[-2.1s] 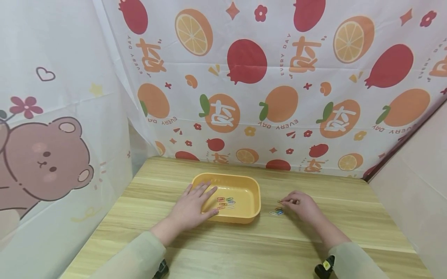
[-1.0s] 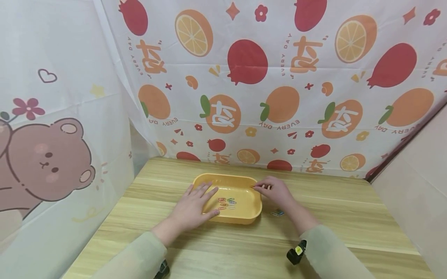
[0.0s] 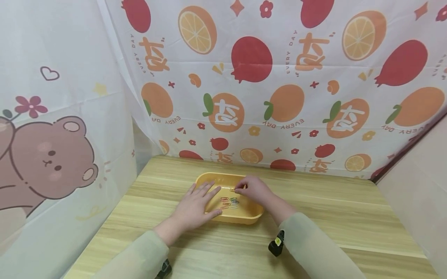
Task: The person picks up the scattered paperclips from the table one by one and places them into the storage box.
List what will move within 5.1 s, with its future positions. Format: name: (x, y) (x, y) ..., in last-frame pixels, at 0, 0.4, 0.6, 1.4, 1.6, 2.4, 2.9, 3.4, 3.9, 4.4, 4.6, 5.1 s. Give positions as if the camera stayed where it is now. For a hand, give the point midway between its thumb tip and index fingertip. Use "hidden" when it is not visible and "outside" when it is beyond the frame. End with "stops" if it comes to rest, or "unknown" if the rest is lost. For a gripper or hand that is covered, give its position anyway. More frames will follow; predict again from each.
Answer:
right hand: (223, 192) (223, 197) (223, 198) (223, 197) (222, 197) (222, 190) (229, 184) (253, 188) (274, 200) (277, 205) (274, 208) (273, 209)

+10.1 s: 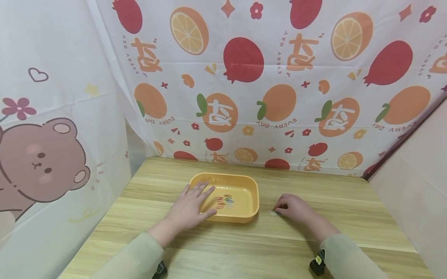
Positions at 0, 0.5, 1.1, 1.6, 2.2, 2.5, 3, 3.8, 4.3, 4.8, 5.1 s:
red paperclip: (275, 208) (276, 206) (274, 197) (264, 189) (240, 185) (228, 189) (221, 199) (219, 202) stops
right hand: (263, 211) (264, 206) (262, 199) (251, 191) (228, 187) (215, 191) (209, 203) (208, 207) (207, 203) (211, 194) (222, 190)

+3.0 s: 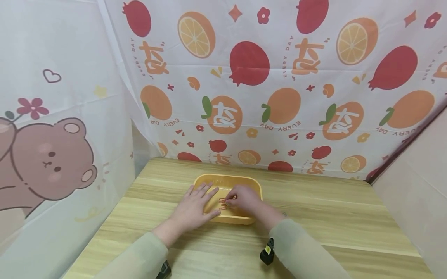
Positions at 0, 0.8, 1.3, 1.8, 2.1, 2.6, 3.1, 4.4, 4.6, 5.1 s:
right hand: (213, 204) (211, 208) (211, 204) (215, 195) (226, 192) (251, 196) (275, 208) (273, 215) stops

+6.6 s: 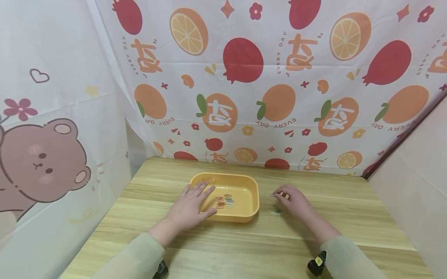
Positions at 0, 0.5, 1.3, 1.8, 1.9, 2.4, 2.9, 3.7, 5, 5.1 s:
blue paperclip: (272, 195) (260, 187) (233, 184) (227, 193) (226, 195) stops
right hand: (262, 196) (249, 188) (222, 186) (216, 196) (215, 199) (214, 199) (213, 194) (217, 185) (264, 207) (266, 210)

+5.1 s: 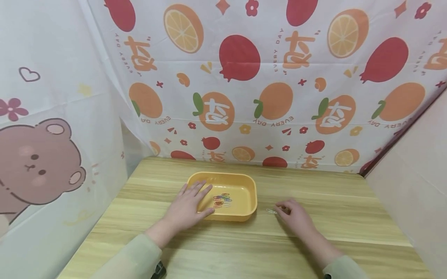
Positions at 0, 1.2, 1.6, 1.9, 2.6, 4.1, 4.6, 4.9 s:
green paperclip: (275, 211) (275, 209) (276, 208) (275, 208) (276, 209) (277, 207) (278, 201) (273, 196)
right hand: (264, 209) (267, 210) (267, 209) (267, 211) (267, 211) (269, 210) (268, 204) (264, 198)

